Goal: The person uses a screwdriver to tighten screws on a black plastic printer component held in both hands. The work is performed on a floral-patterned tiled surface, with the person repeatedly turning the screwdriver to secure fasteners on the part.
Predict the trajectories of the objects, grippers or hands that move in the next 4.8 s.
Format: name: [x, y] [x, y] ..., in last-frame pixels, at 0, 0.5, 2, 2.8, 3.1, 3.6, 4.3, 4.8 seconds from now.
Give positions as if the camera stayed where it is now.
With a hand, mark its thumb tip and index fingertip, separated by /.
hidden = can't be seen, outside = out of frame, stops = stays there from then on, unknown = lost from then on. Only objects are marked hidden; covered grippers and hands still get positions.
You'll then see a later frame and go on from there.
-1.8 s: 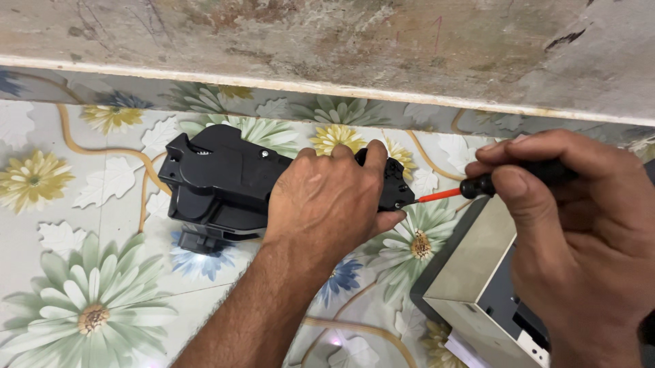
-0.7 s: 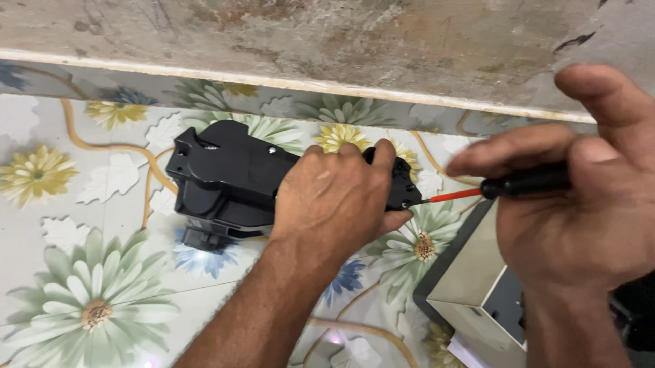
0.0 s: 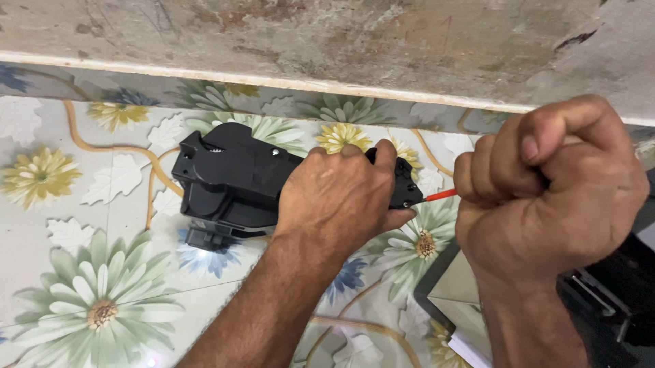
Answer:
orange and black screwdriver: [450, 193] [450, 192] [487, 168] [485, 169] [463, 187] [456, 186] [516, 208] [489, 265]
left hand: [407, 221]/[369, 168] [408, 221]/[367, 168] [397, 220]/[373, 150] [401, 217]/[370, 160] [400, 216]/[365, 165] [401, 218]/[364, 167] [397, 214]/[368, 156] [399, 218]/[370, 161]
right hand: [568, 135]/[539, 157] [568, 139]/[540, 171] [504, 131]/[529, 110] [573, 123]/[538, 92] [596, 136]/[552, 169] [576, 138]/[551, 173] [524, 194]/[517, 193] [485, 281]/[489, 257]

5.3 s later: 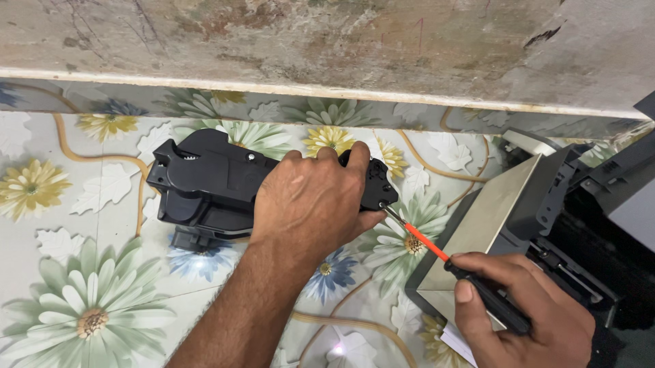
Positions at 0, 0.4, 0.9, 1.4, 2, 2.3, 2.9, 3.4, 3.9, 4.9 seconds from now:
orange and black screwdriver: [458, 270] [460, 272] [491, 261] [478, 247] [469, 246] [471, 242] [473, 227] [456, 216] [449, 212] [449, 201]
right hand: [463, 285]/[465, 262] [461, 290]/[462, 265] [497, 265]/[503, 258] [482, 254]/[487, 240] [477, 263]/[475, 246] [487, 256]/[476, 242] [491, 228]/[506, 219] [465, 224]/[466, 210] [451, 225]/[453, 210] [451, 219]/[449, 197]

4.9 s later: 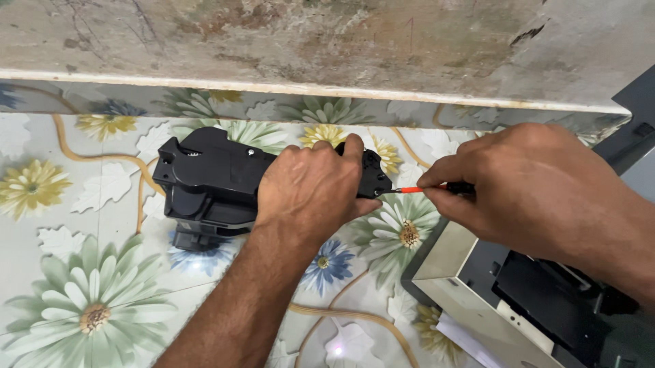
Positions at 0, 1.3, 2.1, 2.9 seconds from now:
orange and black screwdriver: [435, 188] [414, 192] [412, 188] [420, 179]
right hand: [437, 205]/[435, 185] [463, 208]/[433, 186] [445, 210]/[435, 189] [473, 186]/[436, 163]

